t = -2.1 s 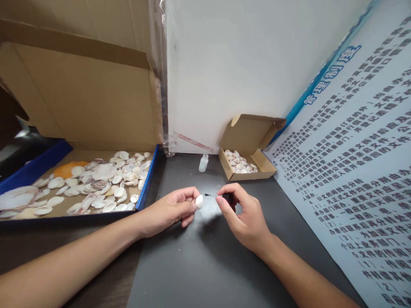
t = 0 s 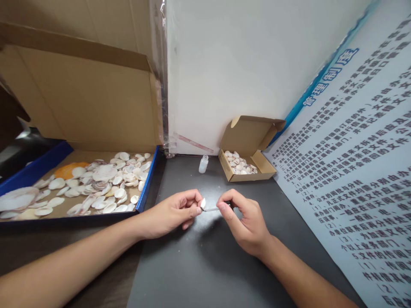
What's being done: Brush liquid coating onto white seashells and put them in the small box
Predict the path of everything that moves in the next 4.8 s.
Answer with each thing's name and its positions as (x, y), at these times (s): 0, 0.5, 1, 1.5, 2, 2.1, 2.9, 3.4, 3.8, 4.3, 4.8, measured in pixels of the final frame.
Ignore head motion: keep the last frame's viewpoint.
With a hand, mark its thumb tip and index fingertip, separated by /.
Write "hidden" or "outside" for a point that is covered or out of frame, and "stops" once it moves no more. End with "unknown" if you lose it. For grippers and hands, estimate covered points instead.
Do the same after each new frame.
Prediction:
left hand: (208, 207)/(200, 211) (207, 207)/(200, 211) (207, 208)/(199, 212) (205, 211)/(198, 215) (207, 209)/(196, 214) (206, 209)/(196, 214) (206, 212)/(195, 215) (207, 212)/(196, 216) (204, 212)/(196, 215) (204, 210)/(196, 211) (199, 211)/(195, 210)

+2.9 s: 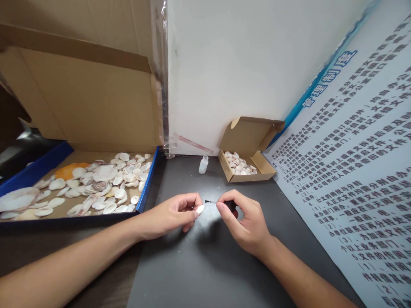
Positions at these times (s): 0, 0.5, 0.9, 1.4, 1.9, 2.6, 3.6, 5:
left hand: (206, 213)/(195, 216) (207, 213)/(196, 217) (204, 213)/(196, 215) (204, 211)/(196, 212) (199, 212)/(195, 211) (206, 209)/(198, 209) stops

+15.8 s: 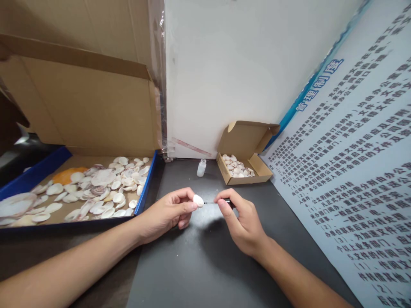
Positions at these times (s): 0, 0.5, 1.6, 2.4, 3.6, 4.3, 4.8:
right hand: (220, 201)/(216, 207) (218, 203)/(217, 209) (222, 201)/(219, 207) (219, 204)/(220, 210) (218, 213)/(215, 212) (216, 210)/(215, 210) (215, 208)/(215, 209)

